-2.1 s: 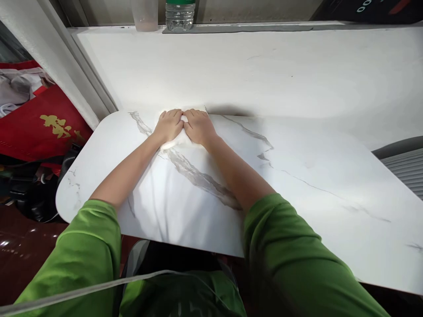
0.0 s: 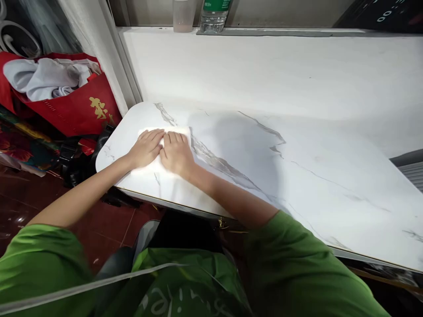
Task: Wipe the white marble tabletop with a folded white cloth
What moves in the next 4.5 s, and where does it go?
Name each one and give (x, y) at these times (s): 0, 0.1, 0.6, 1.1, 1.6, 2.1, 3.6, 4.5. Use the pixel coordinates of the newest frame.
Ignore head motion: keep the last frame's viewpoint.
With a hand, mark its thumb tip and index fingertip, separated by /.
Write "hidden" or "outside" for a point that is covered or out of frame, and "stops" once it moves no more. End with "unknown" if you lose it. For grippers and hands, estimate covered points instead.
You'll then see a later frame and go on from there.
folded white cloth: (163, 151) (151, 162) (125, 151) (151, 115) (154, 116) (166, 167) (219, 150) (241, 126)
left hand: (159, 145)/(166, 134) (149, 154)/(156, 141) (123, 145)/(131, 134) (151, 107)/(157, 104) (155, 109)/(160, 105) (165, 159)/(169, 145) (219, 144)/(221, 133) (239, 120)/(246, 117)
right hand: (162, 148)/(163, 138) (151, 157)/(154, 144) (124, 146)/(126, 138) (150, 106)/(151, 104) (155, 108)/(156, 106) (167, 160)/(166, 147) (224, 146)/(217, 135) (242, 115)/(238, 117)

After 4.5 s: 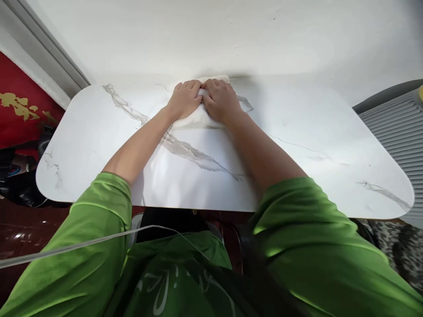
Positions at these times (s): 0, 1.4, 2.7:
folded white cloth: (202, 103) (213, 113) (246, 146)
left hand: (199, 96)/(206, 91) (208, 105)/(214, 98) (253, 143)/(256, 124)
right hand: (199, 90)/(198, 92) (213, 105)/(205, 101) (258, 142)/(242, 128)

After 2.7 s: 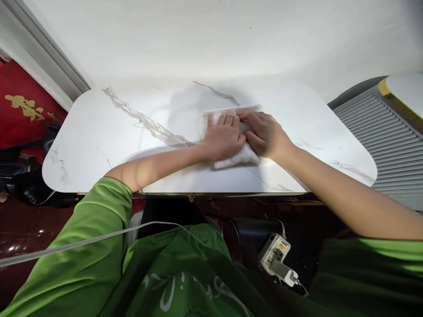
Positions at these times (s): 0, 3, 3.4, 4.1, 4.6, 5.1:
folded white cloth: (235, 137) (310, 155) (341, 156) (293, 101) (290, 102) (282, 152)
left hand: (240, 133)/(242, 118) (316, 141)/(306, 129) (356, 145)/(344, 133) (307, 88)/(302, 86) (301, 91)/(295, 90) (292, 148)/(286, 132)
right hand: (243, 132)/(229, 121) (318, 144)/(301, 130) unknown

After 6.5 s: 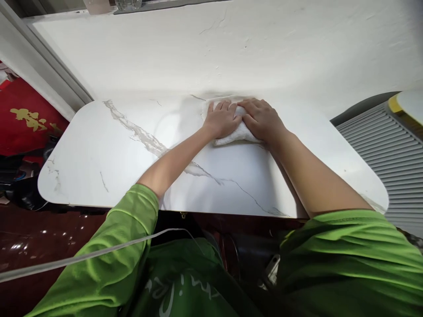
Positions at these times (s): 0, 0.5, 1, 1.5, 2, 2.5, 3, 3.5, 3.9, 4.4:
folded white cloth: (236, 122) (221, 175) (208, 139) (202, 110) (197, 137) (181, 174) (177, 112) (175, 114) (161, 167) (151, 147)
left hand: (240, 114)/(235, 104) (227, 171)/(228, 152) (208, 134)/(212, 122) (200, 101)/(207, 95) (195, 132)/(200, 120) (178, 169)/(185, 153) (172, 106)/(180, 98) (171, 108)/(177, 99) (158, 159)/(164, 143) (147, 139)/(152, 128)
right hand: (244, 114)/(235, 105) (231, 170)/(224, 151) (213, 132)/(207, 124) (204, 98)/(201, 94) (202, 132)/(199, 121) (184, 169)/(183, 155) (178, 104)/(176, 102) (178, 108)/(177, 102) (161, 160)/(166, 142) (152, 143)/(150, 131)

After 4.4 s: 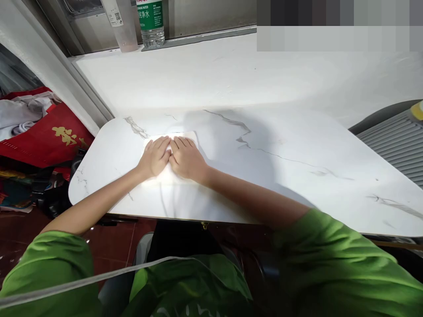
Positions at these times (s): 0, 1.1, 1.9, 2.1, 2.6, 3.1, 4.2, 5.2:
folded white cloth: (171, 158) (163, 149) (150, 144) (152, 130) (151, 130) (108, 182) (129, 127) (128, 186)
left hand: (168, 150)/(171, 140) (161, 143)/(166, 134) (148, 139)/(152, 130) (151, 123)/(156, 116) (148, 124)/(154, 117) (104, 174)/(113, 160) (127, 122)/(133, 116) (123, 178)/(131, 165)
right hand: (172, 153)/(169, 143) (163, 147)/(164, 135) (149, 141)/(150, 132) (152, 125)/(154, 119) (151, 126)/(153, 120) (102, 182)/(110, 161) (126, 123)/(129, 119) (126, 185)/(129, 167)

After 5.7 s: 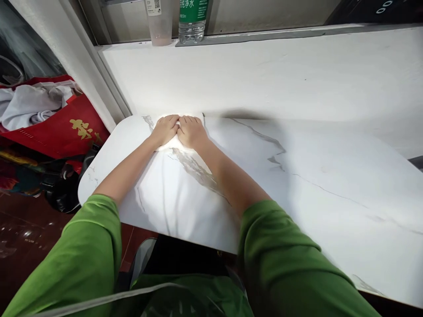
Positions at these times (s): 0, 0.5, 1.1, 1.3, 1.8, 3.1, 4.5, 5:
folded white cloth: (178, 132) (181, 138) (193, 205) (198, 192) (215, 131) (240, 198) (234, 152) (233, 154)
left hand: (176, 126)/(182, 119) (179, 131)/(186, 124) (191, 199)/(198, 183) (196, 181)/(201, 164) (212, 124)/(217, 120) (239, 187)/(244, 170) (227, 143)/(230, 134) (226, 146)/(228, 136)
right hand: (181, 128)/(178, 123) (184, 133)/(183, 126) (195, 204)/(190, 181) (202, 185)/(196, 168) (217, 128)/(211, 123) (247, 193)/(237, 176) unknown

